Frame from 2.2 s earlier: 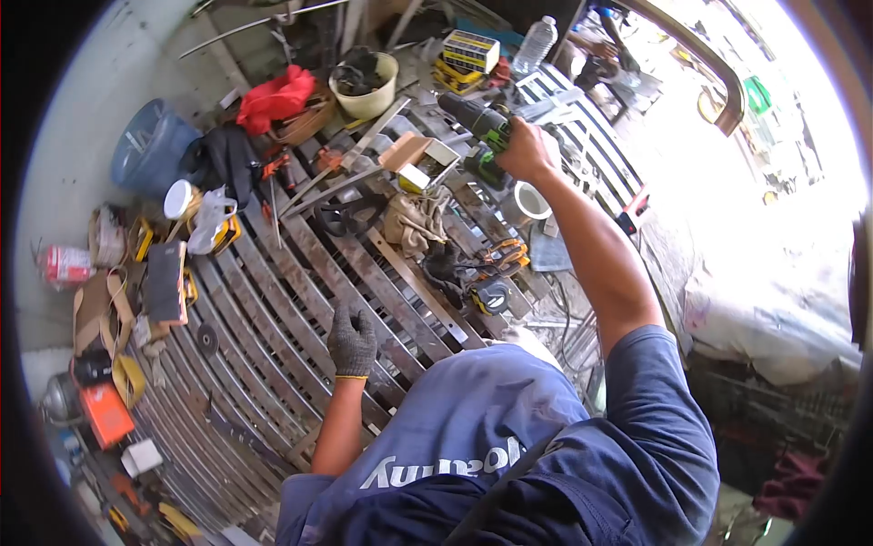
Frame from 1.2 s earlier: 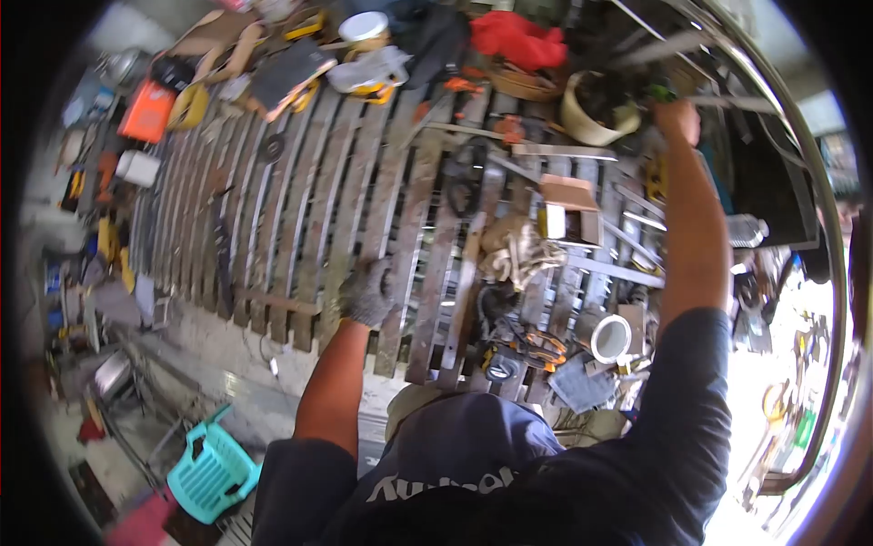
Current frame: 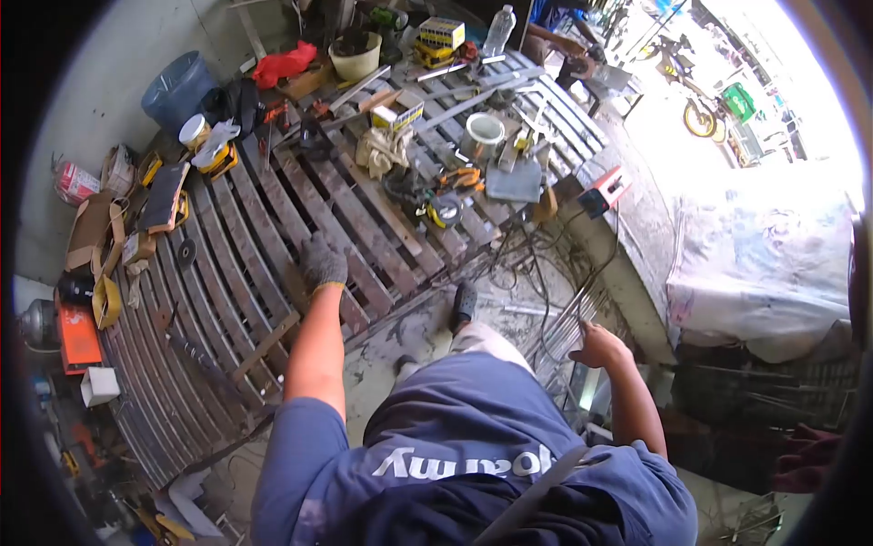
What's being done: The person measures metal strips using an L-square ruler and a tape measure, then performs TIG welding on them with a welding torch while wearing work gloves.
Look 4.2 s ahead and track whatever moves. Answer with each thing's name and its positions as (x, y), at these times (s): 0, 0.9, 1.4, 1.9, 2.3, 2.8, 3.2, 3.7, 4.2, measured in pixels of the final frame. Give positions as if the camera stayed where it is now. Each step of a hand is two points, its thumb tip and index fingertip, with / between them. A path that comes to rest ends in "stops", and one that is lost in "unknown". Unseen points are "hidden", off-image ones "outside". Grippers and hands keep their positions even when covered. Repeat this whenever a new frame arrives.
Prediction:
crumpled beige cloth gloves: (383, 150) (383, 150) (383, 150) (383, 150) (370, 156) (369, 70) (383, 74) stops
black and yellow tape measure: (443, 210) (443, 210) (429, 196) (416, 183) (406, 174) (418, 113) (426, 71) stops
left hand: (334, 242)/(323, 237) (373, 282)/(346, 256) (373, 275)/(348, 248) (370, 267)/(344, 249) (373, 263)/(347, 243) (374, 268)/(347, 246) (375, 264)/(350, 245) (386, 275)/(356, 262) (430, 396)/(404, 408)
right hand: (571, 358)/(585, 319) (594, 263)/(602, 230) (457, 231)/(405, 194) (438, 215)/(414, 198) (392, 159)/(372, 132) (390, 60)/(379, 48) (447, 52)/(429, 34) outside outside

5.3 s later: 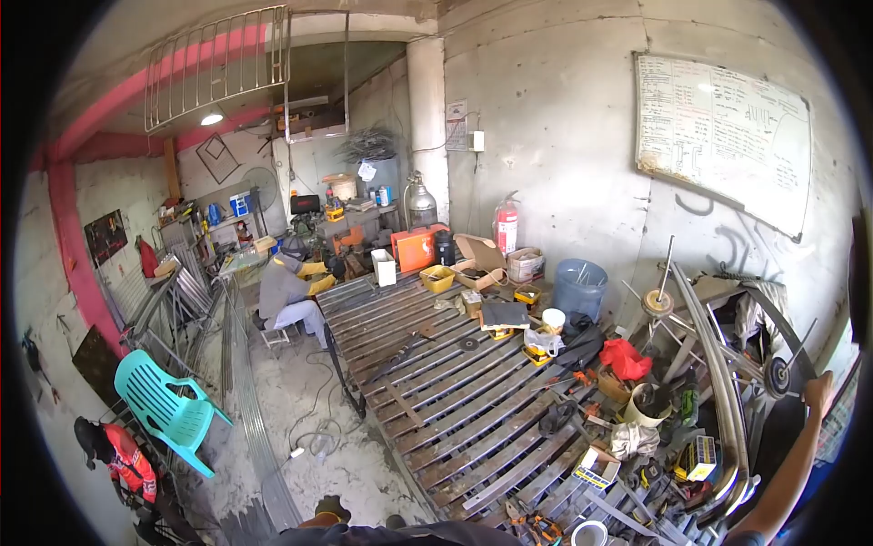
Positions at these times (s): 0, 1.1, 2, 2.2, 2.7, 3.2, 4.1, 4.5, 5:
black L-square ruler: hidden hidden hidden hidden hidden hidden (499, 394) (490, 405) (483, 417)
left hand: (349, 508)/(341, 495) (364, 521)/(361, 517) (354, 532)/(350, 530) (353, 534)/(351, 527) (367, 456)/(360, 444) (285, 321)/(264, 288) (250, 265)/(233, 253) (236, 302)/(230, 279) (240, 311)/(234, 285)
right hand: (818, 386)/(826, 385) (788, 428)/(796, 428) (800, 412)/(803, 410) (795, 410)/(801, 409) unknown

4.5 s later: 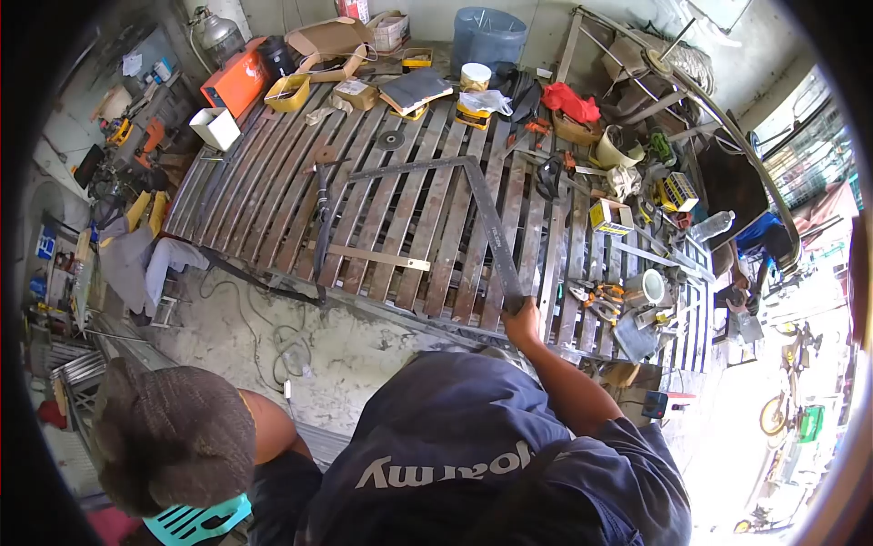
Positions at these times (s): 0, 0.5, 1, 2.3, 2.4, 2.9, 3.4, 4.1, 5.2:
black tinted safety goggles: hidden hidden hidden hidden hidden (572, 386) (627, 318) (677, 236) (666, 244)
left hand: (164, 485)/(104, 464) outside (328, 539)/outside (552, 405)/(649, 381) (554, 385)/(658, 357) (652, 86)/(684, 78) (535, 323)/(548, 311) (482, 324)/(479, 316) (487, 237)/(491, 221)

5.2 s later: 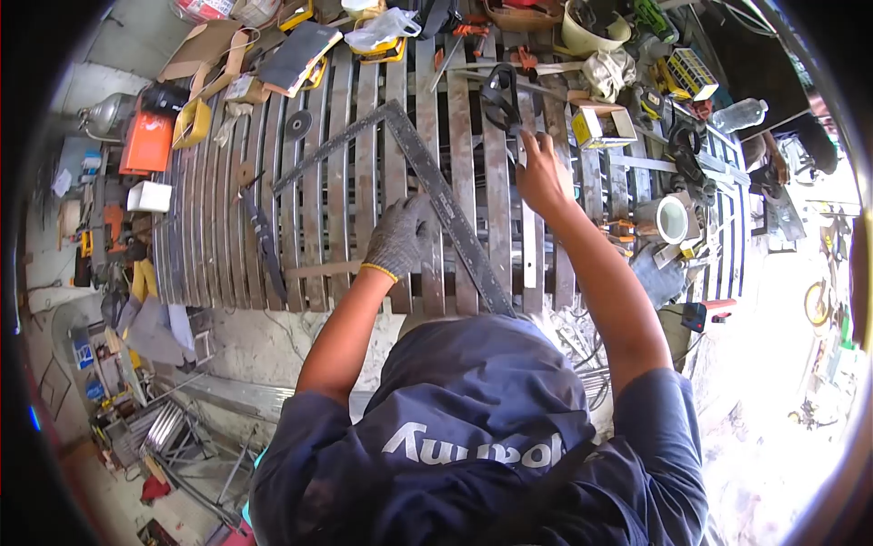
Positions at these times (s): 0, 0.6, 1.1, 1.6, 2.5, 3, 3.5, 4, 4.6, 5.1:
black L-square ruler: (426, 167) (426, 167) (428, 161) (381, 93) (446, 305) (425, 186) (414, 264) (420, 264) (409, 261) (420, 252)
black goggles with strap: (501, 97) (591, 44) (671, 131) (671, 131) hidden hidden hidden hidden hidden hidden
flat metal strip with holes: (325, 269) (325, 269) (325, 269) (325, 269) (325, 269) (325, 269) (331, 242) (333, 221) (329, 210) (322, 149)
left hand: (424, 222)/(425, 197) (332, 178)/(329, 147) (344, 141)/(322, 125) (282, 97)/(260, 103) (287, 364)/(284, 378) (388, 303)/(359, 275) (366, 271)/(343, 246) (330, 241)/(312, 226) (330, 209)/(333, 200) (329, 153)/(328, 138)
right hand: (525, 168)/(525, 133) (571, 60)/(575, 54) (527, 89)/(550, 58) (484, 267)/(498, 221) (501, 256)/(471, 220) (399, 276)/(362, 206) (427, 292)/(399, 268) (432, 289)/(406, 262) (427, 283)/(401, 257) (430, 276)/(409, 244)

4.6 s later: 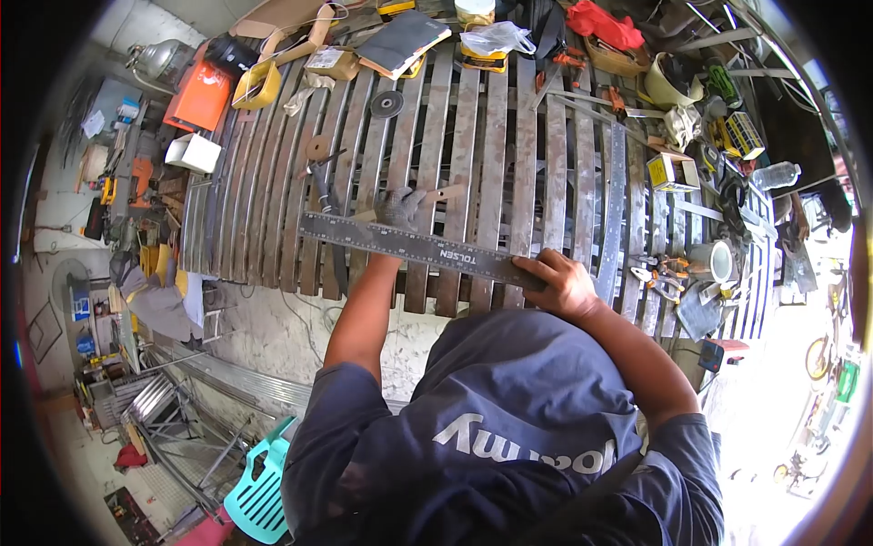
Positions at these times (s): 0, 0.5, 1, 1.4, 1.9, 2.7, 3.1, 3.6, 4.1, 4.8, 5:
black L-square ruler: (498, 268) (510, 259) (500, 270) (541, 274) (513, 265) (506, 269) (506, 269) (506, 269) (522, 273) (558, 275) (562, 276)
flat metal strip with holes: (409, 203) (414, 140) (409, 133) stops
black TIG welding torch: (326, 195) (326, 195) (326, 195) (326, 195) (326, 195) (326, 195) (327, 217) (290, 197) (300, 208) stops
left hand: (415, 202)/(421, 193) (429, 144)/(430, 129) (478, 301)/(478, 287) (540, 289)/(544, 264) (569, 280)/(573, 266) (343, 294)/(338, 311) (348, 295)/(347, 309) (266, 257)/(261, 268) (488, 273)/(485, 242) (568, 290)/(570, 266) (569, 289)/(571, 267)
right hand: (530, 290)/(516, 260) (532, 284)/(523, 249) (522, 287)/(511, 263) (587, 269)/(585, 248) (629, 266)/(625, 251) (628, 262)/(625, 251) (621, 255)/(621, 248) (627, 265)/(623, 253) (631, 256)/(627, 246) (608, 243)/(606, 224) (605, 243)/(605, 223)

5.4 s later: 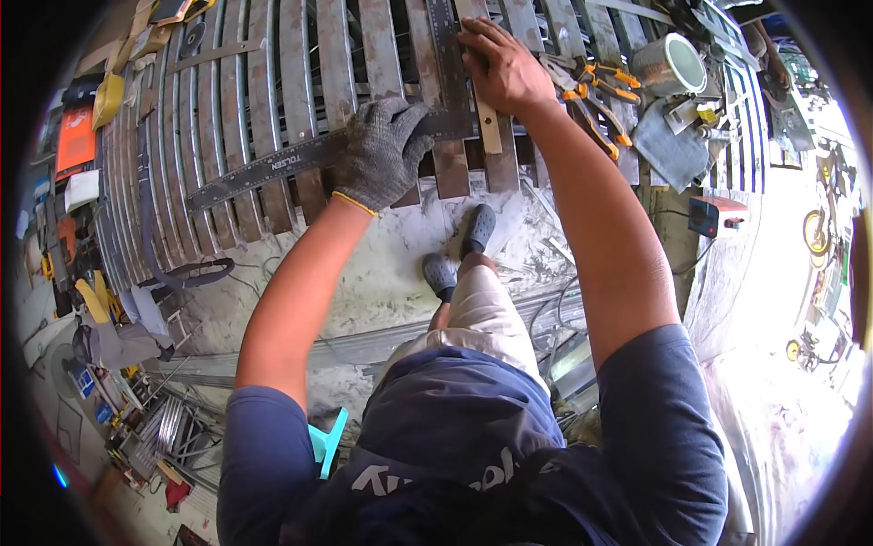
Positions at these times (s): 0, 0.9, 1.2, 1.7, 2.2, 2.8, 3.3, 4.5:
black L-square ruler: (430, 126) (408, 142) (374, 144) (363, 151) (373, 150) (409, 144) (436, 136) (429, 135)
flat metal strip with holes: (482, 79) (477, 79) (473, 66) (470, 60) (470, 76) (478, 77) stops
left hand: (428, 139)/(425, 105) (474, 214)/(431, 170) (386, 201)/(368, 174) (342, 174)/(320, 150) (343, 173)/(321, 149) (369, 163)/(343, 136) (436, 147)/(418, 113) (431, 153)/(420, 114)
right hand: (464, 58)/(461, 32) (450, 73)/(455, 28) (450, 76)/(451, 28) (448, 73)/(437, 32) (450, 81)/(432, 43) (460, 54)/(466, 20) (475, 47)/(479, 18) (472, 48)/(478, 15)

